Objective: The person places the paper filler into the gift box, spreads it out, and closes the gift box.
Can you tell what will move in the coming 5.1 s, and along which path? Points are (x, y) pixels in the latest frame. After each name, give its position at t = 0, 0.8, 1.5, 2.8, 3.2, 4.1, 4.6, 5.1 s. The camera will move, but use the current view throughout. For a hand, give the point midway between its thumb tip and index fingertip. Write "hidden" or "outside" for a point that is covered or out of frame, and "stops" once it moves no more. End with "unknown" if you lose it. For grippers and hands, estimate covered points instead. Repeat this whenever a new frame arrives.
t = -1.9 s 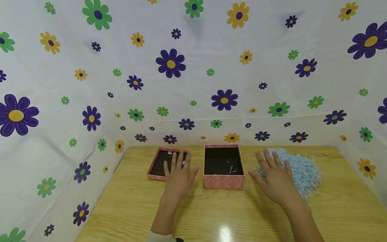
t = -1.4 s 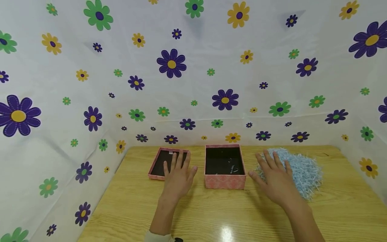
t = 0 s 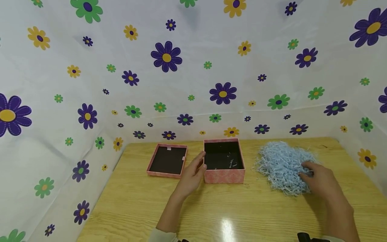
light blue shredded paper filler: (285, 167) (289, 166) (299, 164) (288, 152) (274, 144) (256, 159) (278, 167) (275, 169)
right hand: (299, 168) (310, 152) (318, 140) (289, 96) (265, 85) (227, 111) (228, 137) (252, 139)

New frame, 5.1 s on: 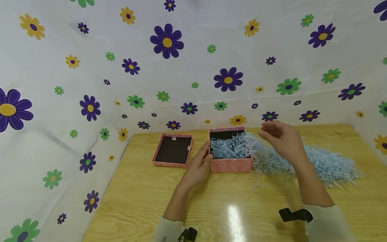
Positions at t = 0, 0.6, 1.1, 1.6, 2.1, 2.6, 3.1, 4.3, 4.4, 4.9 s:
light blue shredded paper filler: (281, 160) (281, 160) (288, 158) (292, 156) (282, 154) (271, 148) (249, 142) (258, 157) stops
right hand: (259, 129) (322, 148) (332, 156) (342, 140) (319, 133) (287, 113) (243, 102) (288, 142) (287, 145) (290, 147)

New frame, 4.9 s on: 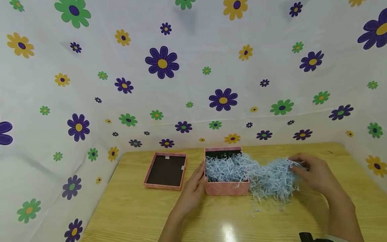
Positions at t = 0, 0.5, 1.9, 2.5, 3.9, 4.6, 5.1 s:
light blue shredded paper filler: (255, 175) (260, 165) (224, 166) (229, 166) stops
right hand: (286, 165) (298, 147) (229, 154) (234, 158) (254, 177) (282, 179) (260, 177)

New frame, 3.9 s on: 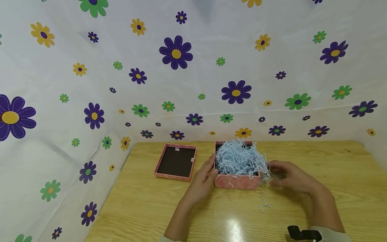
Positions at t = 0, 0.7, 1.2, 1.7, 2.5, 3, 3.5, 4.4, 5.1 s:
right hand: (264, 173) (295, 176) (271, 173) (274, 172) (248, 155) (244, 160) (269, 153) (259, 163) (255, 147)

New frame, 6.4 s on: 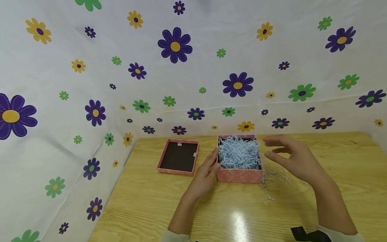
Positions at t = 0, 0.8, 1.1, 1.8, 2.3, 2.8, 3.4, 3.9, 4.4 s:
right hand: (262, 148) (265, 177) (263, 180) (260, 181) (270, 176) (267, 161) (239, 148) (233, 154) (240, 152)

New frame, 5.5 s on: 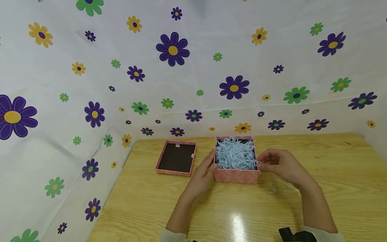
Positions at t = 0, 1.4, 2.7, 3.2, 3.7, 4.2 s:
right hand: (257, 162) (228, 156) (256, 133) (254, 134) (240, 139) (225, 149)

